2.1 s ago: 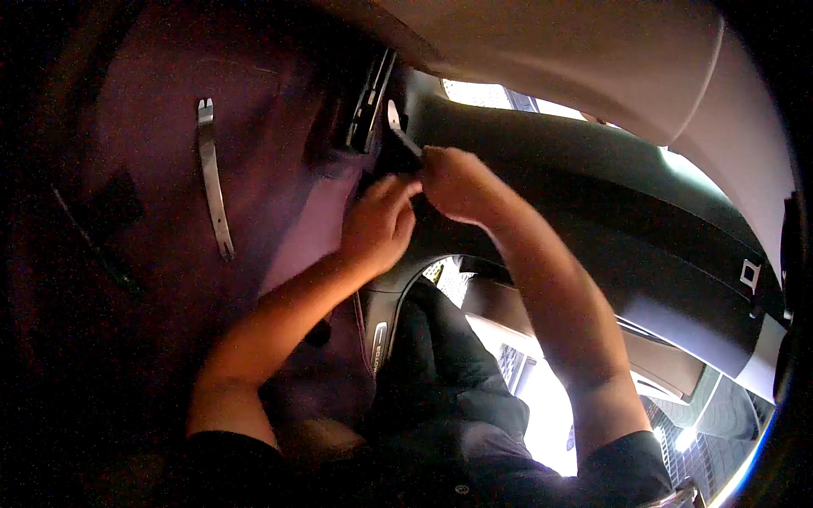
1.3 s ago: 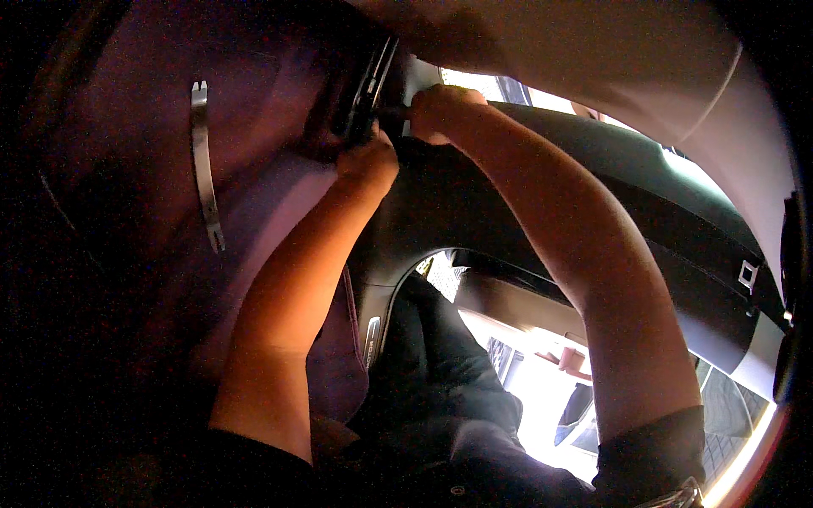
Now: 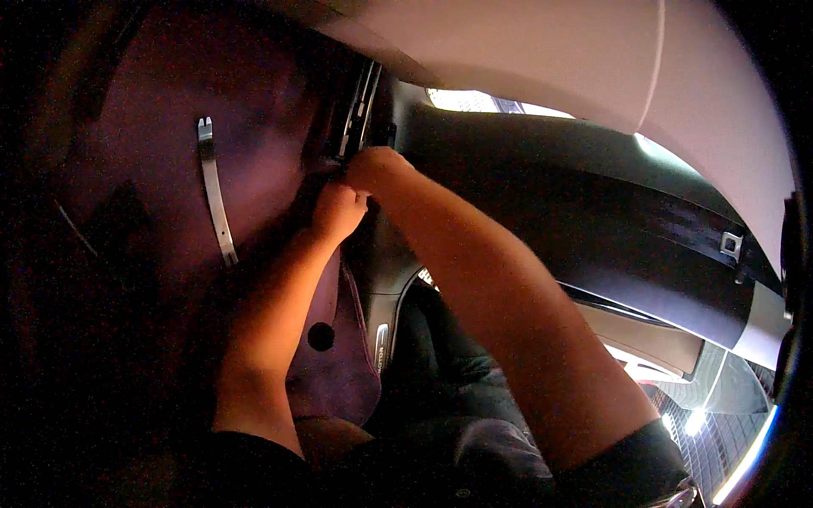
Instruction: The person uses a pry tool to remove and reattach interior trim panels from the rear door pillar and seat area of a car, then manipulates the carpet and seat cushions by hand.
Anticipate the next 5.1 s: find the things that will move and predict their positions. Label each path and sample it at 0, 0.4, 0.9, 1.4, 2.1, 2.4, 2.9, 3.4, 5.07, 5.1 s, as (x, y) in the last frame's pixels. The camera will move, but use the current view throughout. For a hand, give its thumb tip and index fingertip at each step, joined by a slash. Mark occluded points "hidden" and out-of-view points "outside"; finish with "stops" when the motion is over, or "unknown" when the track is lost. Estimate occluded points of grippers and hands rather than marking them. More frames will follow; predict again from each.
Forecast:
metal pry tool with a bent, tapered tip: (361, 159) (354, 168) (359, 187) (393, 274) (381, 338) (389, 378) (385, 362) (314, 313) (318, 339) (318, 339)
left hand: (372, 188)/(365, 186) (347, 172)/(346, 186) (356, 188)/(336, 198) (371, 183)/(368, 169) (404, 164)/(384, 141) (376, 233)/(358, 203) (399, 197)/(384, 183) (264, 177)/(259, 167) (392, 185)/(378, 155) (391, 184)/(377, 154)
right hand: (359, 183)/(362, 181) (352, 170)/(339, 183) (343, 202)/(334, 221) (408, 313)/(405, 345) (408, 367)/(410, 375) (413, 391)/(421, 394) (418, 381)/(425, 382) (369, 346)/(361, 323) (386, 140)/(411, 155) (385, 139)/(410, 155)

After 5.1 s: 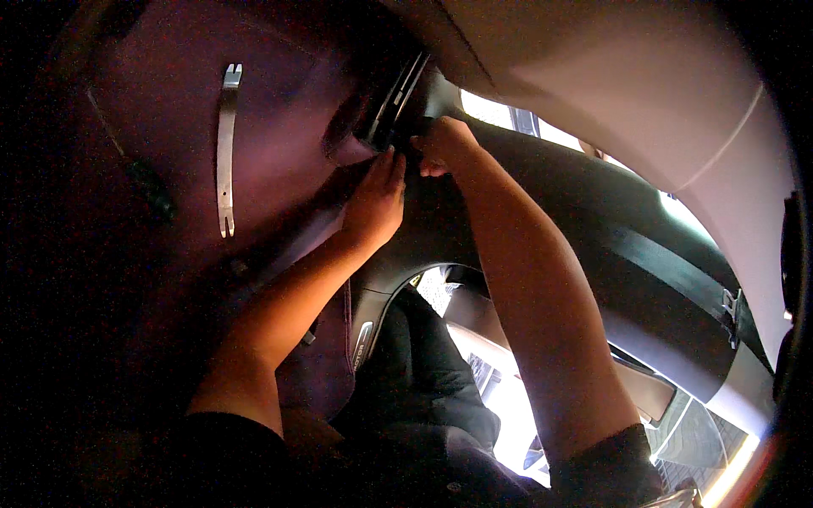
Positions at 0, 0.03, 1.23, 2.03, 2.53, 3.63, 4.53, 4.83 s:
left hand: (405, 188)/(398, 155) (404, 186)/(397, 153) (370, 212)/(382, 180) (400, 195)/(404, 163) (401, 201)/(399, 175) (405, 227)/(392, 181) (377, 234)/(377, 194) (335, 225)/(353, 203)
right hand: (407, 141)/(429, 162) (407, 140)/(427, 162) (414, 155)/(403, 147) (437, 124)/(443, 112) (422, 94)/(431, 83) (398, 132)/(401, 106) (359, 296)/(345, 265) (354, 300)/(341, 281)

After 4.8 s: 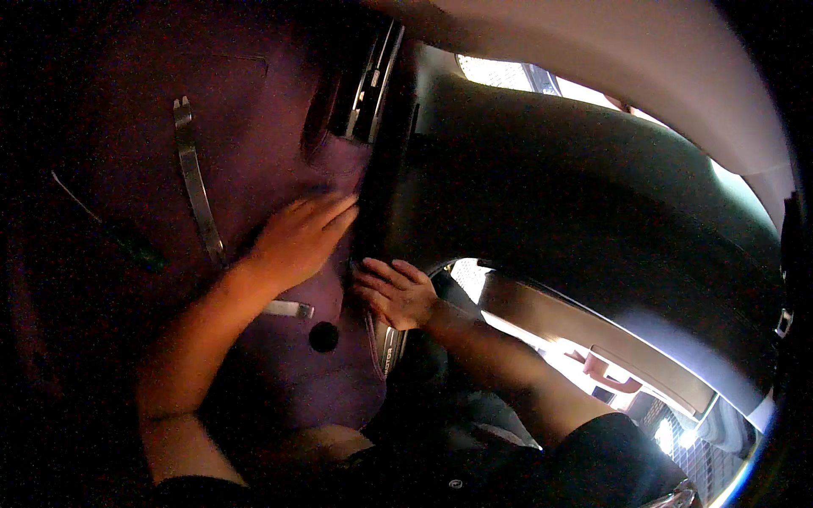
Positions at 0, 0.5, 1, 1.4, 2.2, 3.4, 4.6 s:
left hand: (339, 232)/(355, 204) (427, 159)/(429, 108) (432, 87)/(434, 110) (433, 187)/(425, 143) (392, 406)/(333, 365) outside outside
right hand: (376, 303)/(359, 285) (371, 313)/(356, 294) (377, 306)/(366, 287) (383, 305)/(365, 285) (382, 298)/(374, 284) (383, 333)/(351, 310) (329, 331)/(302, 329)

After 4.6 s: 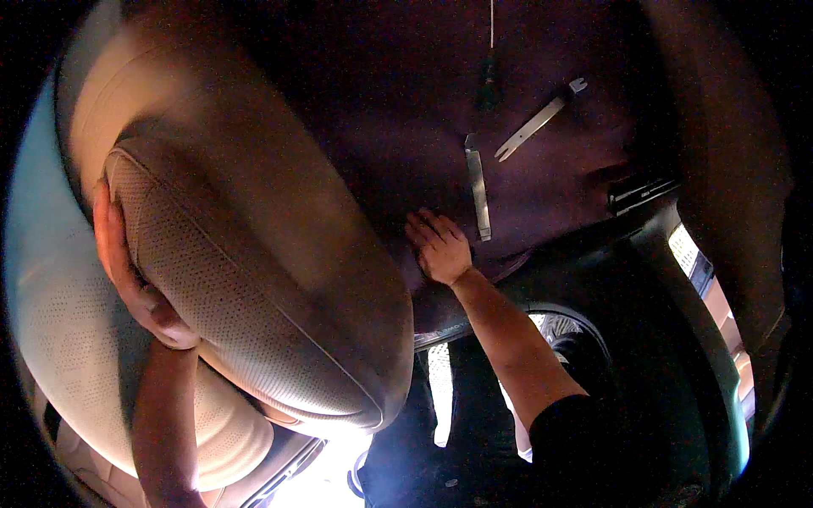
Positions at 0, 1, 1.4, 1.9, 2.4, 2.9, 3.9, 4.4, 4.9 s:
metal pry tool with a bent, tapered tip: (478, 187) (484, 193) (480, 212) (498, 260) (504, 296) (505, 266) (495, 247) (493, 251) (492, 255)
left hand: (169, 324)/(108, 201) (161, 279)/(126, 178) (157, 268)/(120, 169) unknown
right hand: (420, 252)/(407, 226) (475, 164)/(498, 154) (486, 230)/(496, 229) (499, 261)/(505, 254) (510, 258)/(519, 251) (512, 228)/(520, 219) (507, 210)/(509, 202) (504, 211)/(509, 206) (499, 215)/(506, 212)

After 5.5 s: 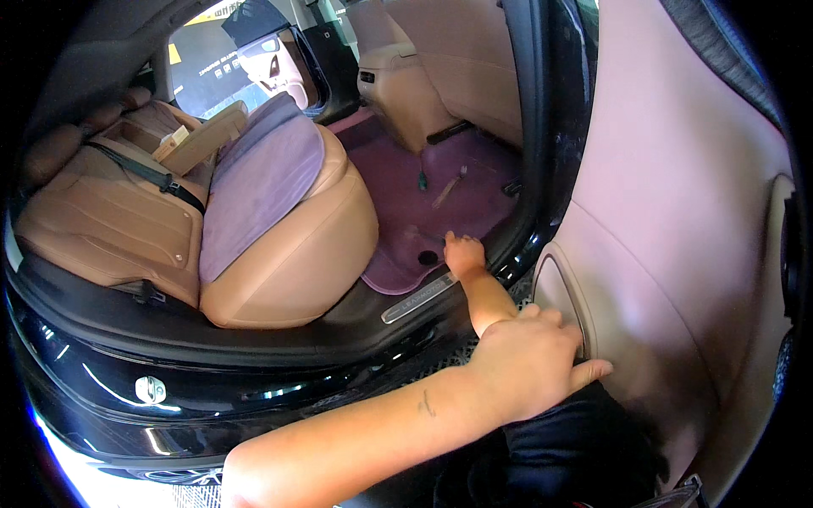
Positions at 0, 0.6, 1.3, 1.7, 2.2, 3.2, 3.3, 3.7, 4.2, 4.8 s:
left hand: (605, 359)/(556, 354) (583, 377)/(551, 368) (302, 414)/(297, 407) (466, 377)/(467, 366) (568, 326)/(570, 316) (567, 328)/(566, 316) (569, 325)/(567, 313) (567, 323)/(563, 311) (560, 327)/(555, 316) (555, 338)/(549, 328)
right hand: (449, 246)/(453, 242) (447, 245)/(452, 243) (453, 244)/(459, 241) (463, 246)/(466, 237) (476, 232)/(479, 225) (475, 227)/(480, 220) stops

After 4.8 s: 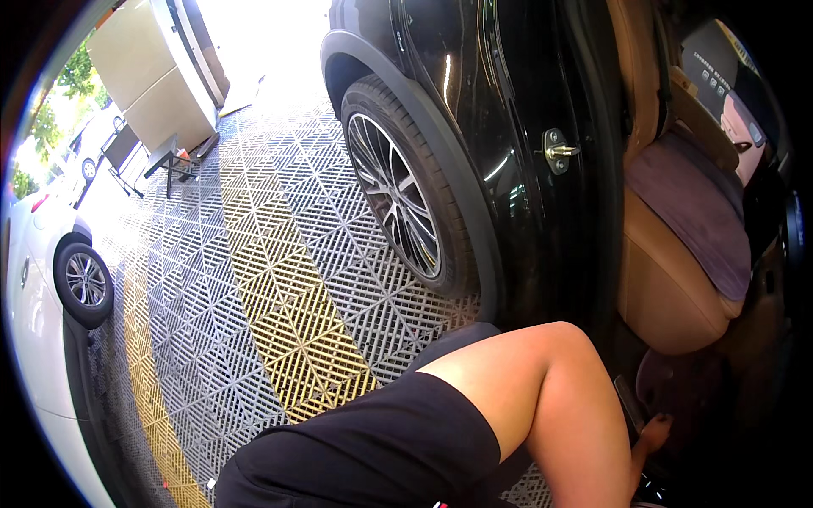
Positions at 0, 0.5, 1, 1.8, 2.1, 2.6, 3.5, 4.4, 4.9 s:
metal pry tool with a bent, tapered tip: hidden hidden (662, 377) (676, 367) (669, 363) (662, 353) (658, 354) (647, 357) (632, 357)
purple car floor mat: (682, 381) (682, 381) (682, 381) (662, 347) (660, 344) (659, 337) (655, 337) (673, 373) (669, 367)
left hand: outside (603, 497)/(613, 492) (610, 373)/(625, 365) (638, 345)/(633, 341) (625, 353)/(621, 352) (619, 360)/(616, 358) (618, 372)/(622, 361) (618, 379)/(610, 361) (633, 355)/(632, 352)
right hand: (658, 413)/(661, 413) (656, 404)/(660, 407) (676, 383)/(672, 389) (723, 370)/(714, 366) (716, 357)/(706, 354) (710, 345)/(701, 343) (701, 328)/(690, 332) (683, 328)/(667, 336) (669, 319)/(655, 317)

